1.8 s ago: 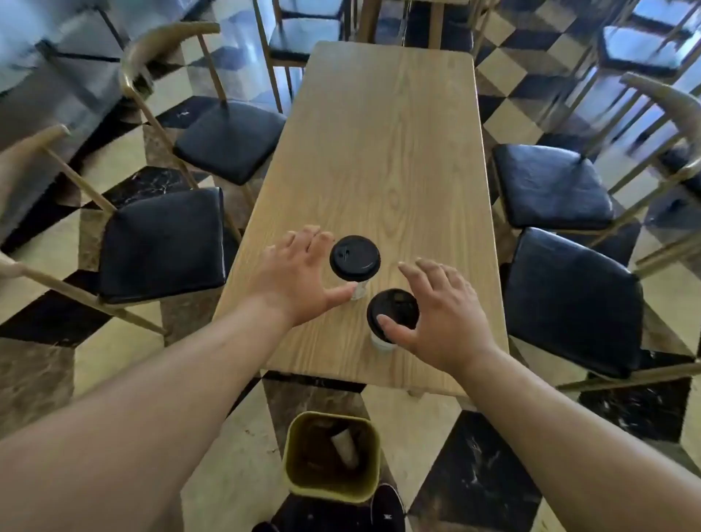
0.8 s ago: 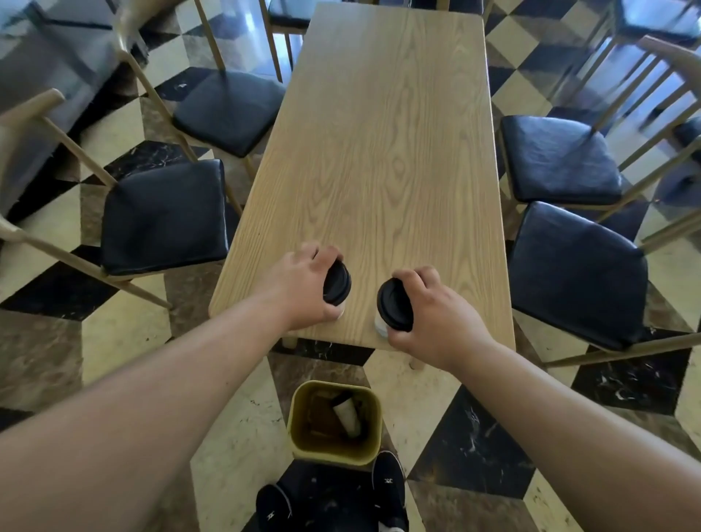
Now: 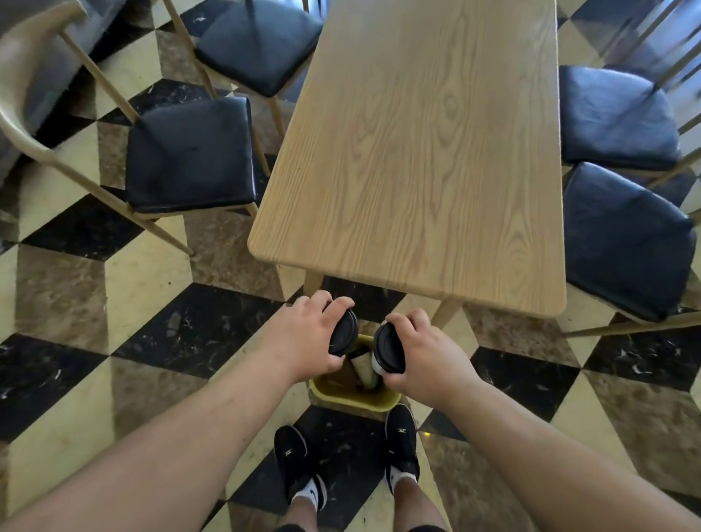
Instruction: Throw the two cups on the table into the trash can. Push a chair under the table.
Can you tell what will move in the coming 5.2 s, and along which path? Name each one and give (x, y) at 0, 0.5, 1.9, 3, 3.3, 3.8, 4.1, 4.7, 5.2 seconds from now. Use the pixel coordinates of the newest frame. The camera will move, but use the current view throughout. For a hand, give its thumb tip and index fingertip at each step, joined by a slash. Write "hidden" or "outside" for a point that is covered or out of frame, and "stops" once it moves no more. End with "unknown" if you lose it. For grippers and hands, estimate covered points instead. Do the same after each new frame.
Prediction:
white paper cup with black lid: (342, 333) (339, 356) hidden hidden hidden hidden hidden hidden hidden
right hand: (378, 369)/(389, 313) (375, 376)/(381, 310) outside outside outside outside outside outside outside

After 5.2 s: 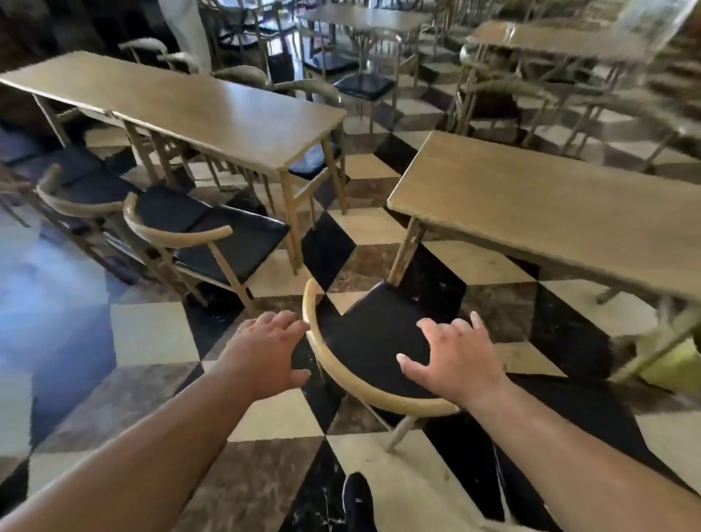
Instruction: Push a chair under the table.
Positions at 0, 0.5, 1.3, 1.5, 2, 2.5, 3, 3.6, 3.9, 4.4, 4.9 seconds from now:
wooden chair with black seat: (378, 342) (378, 342) (380, 335) (381, 335) (404, 319) (424, 304) (439, 290) (449, 282) (451, 283) (453, 284) (456, 274)
left hand: (316, 368)/(313, 315) (329, 328)/(343, 294) (303, 327)/(318, 321) (309, 324)/(322, 323) (338, 304)/(352, 302) (363, 287)/(376, 287) (387, 270)/(395, 271) (409, 253)/(415, 254) (417, 250)/(420, 254) (421, 250)/(425, 256) (442, 263)/(456, 246)
right hand: (401, 354)/(424, 328) (398, 332)/(420, 320) (352, 395)/(365, 386) (359, 393)/(371, 387) (390, 365)/(401, 361) (421, 337)/(432, 334) (447, 313)/(455, 310) (473, 288)/(480, 284) (484, 284)/(489, 280) (488, 283)/(491, 280) (497, 301)/(519, 278)

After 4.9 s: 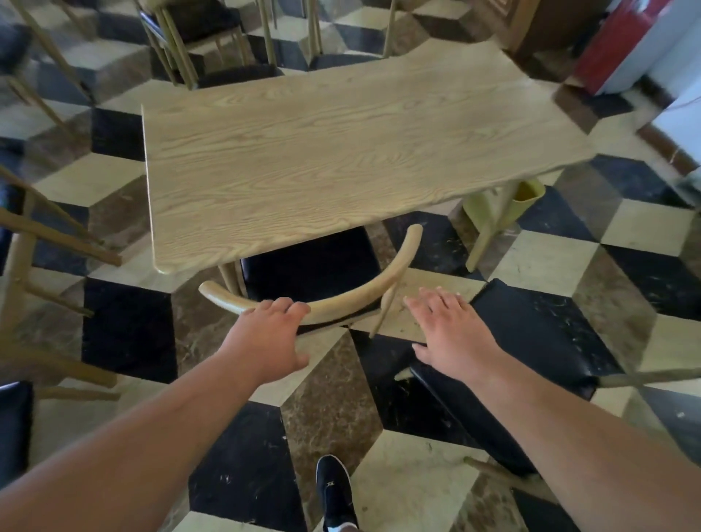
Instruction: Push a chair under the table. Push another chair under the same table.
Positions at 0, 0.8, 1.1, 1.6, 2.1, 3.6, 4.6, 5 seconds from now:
wooden chair with black seat: (526, 356) (526, 356) (526, 356) (526, 356) (505, 374) (468, 302) (450, 256) (450, 257)
left hand: (311, 351)/(307, 301) (562, 510)/(535, 429) (684, 467)/(641, 396) outside outside/(688, 501) (536, 373)/(530, 353) (486, 270)/(480, 257) (482, 257)/(477, 246)
right hand: (410, 343)/(409, 290) outside outside outside outside (636, 363)/(629, 348) (569, 257)/(569, 246) (562, 251)/(560, 240)

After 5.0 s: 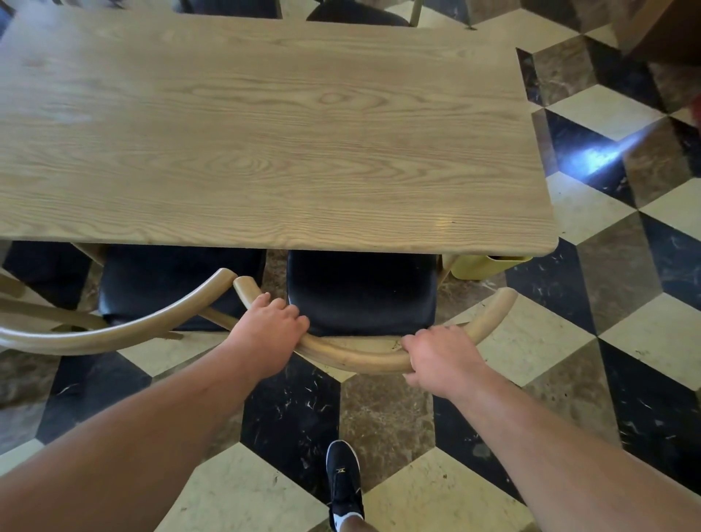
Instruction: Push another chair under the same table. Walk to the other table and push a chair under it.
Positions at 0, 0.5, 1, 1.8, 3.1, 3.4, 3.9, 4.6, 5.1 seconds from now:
wooden chair with black seat: (181, 290) (163, 285) (162, 290) outside stops
wooden chair with black seat: (363, 296) (349, 290) (333, 292) (381, 290) (381, 290) hidden hidden hidden hidden
left hand: (290, 338)/(304, 318) (190, 320)/(188, 275) (173, 328)/(168, 316) (196, 317)/(196, 270) outside outside outside outside outside
right hand: (404, 369)/(413, 353) (303, 356)/(315, 330) (275, 339)/(293, 330) (250, 339)/(279, 293) outside outside outside outside outside

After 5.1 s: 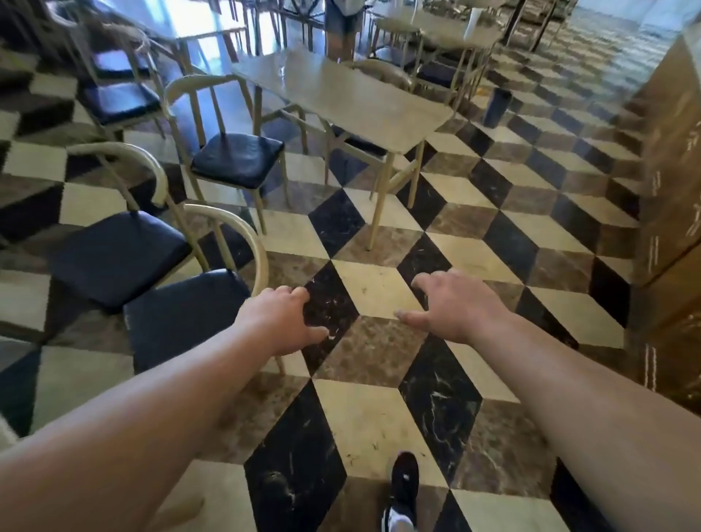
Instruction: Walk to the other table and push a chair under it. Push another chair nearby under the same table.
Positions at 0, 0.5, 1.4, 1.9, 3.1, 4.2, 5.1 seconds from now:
wooden chair with black seat: (188, 318) (188, 318) (188, 318) (188, 318) (125, 377) (89, 417) (71, 435)
left hand: (334, 327)/(310, 291) (311, 213)/(278, 201) (202, 185)/(176, 199) (240, 223)/(224, 251) (189, 316)/(188, 322) (113, 376)/(111, 378) (107, 256)/(81, 282)
right hand: (390, 308)/(413, 281) (354, 174)/(360, 161) (200, 150)/(195, 149) (217, 194)/(195, 203) (148, 266)/(144, 274) (62, 319)/(59, 326) (82, 235)/(51, 250)

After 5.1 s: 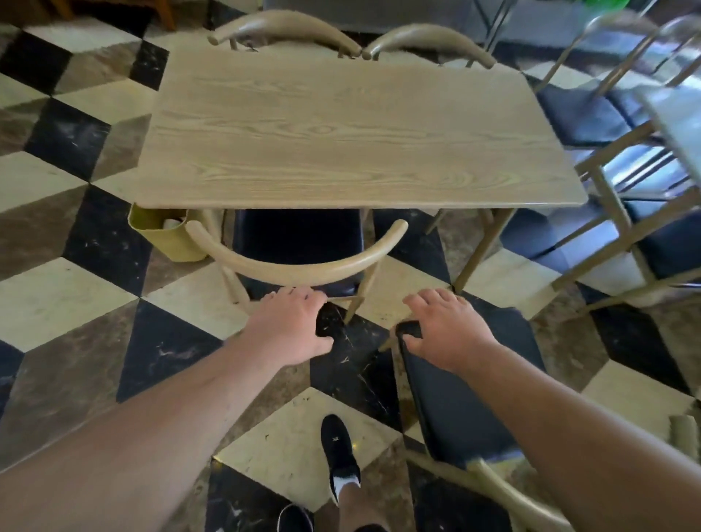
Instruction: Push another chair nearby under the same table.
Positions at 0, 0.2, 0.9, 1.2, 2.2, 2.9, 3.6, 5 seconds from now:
wooden chair with black seat: (298, 250) (298, 250) (298, 250) (298, 250) (298, 250) (298, 250) (300, 262) (301, 270)
wooden chair with black seat: (476, 389) (476, 389) (476, 389) (478, 386) (442, 298) (442, 269) (448, 263) (446, 264)
left hand: (338, 334)/(327, 292) (405, 379)/(393, 331) (640, 522)/(611, 469) outside/(591, 521) (473, 354)/(470, 344) (476, 273)/(473, 266) (398, 256)/(382, 232) (387, 259)/(379, 251)
right hand: (400, 330)/(403, 293) (470, 374)/(474, 338) (695, 514)/(664, 479) outside/(647, 503) (554, 364)/(543, 356) (544, 279)/(534, 270) (455, 264)/(457, 256) (439, 257)/(444, 252)

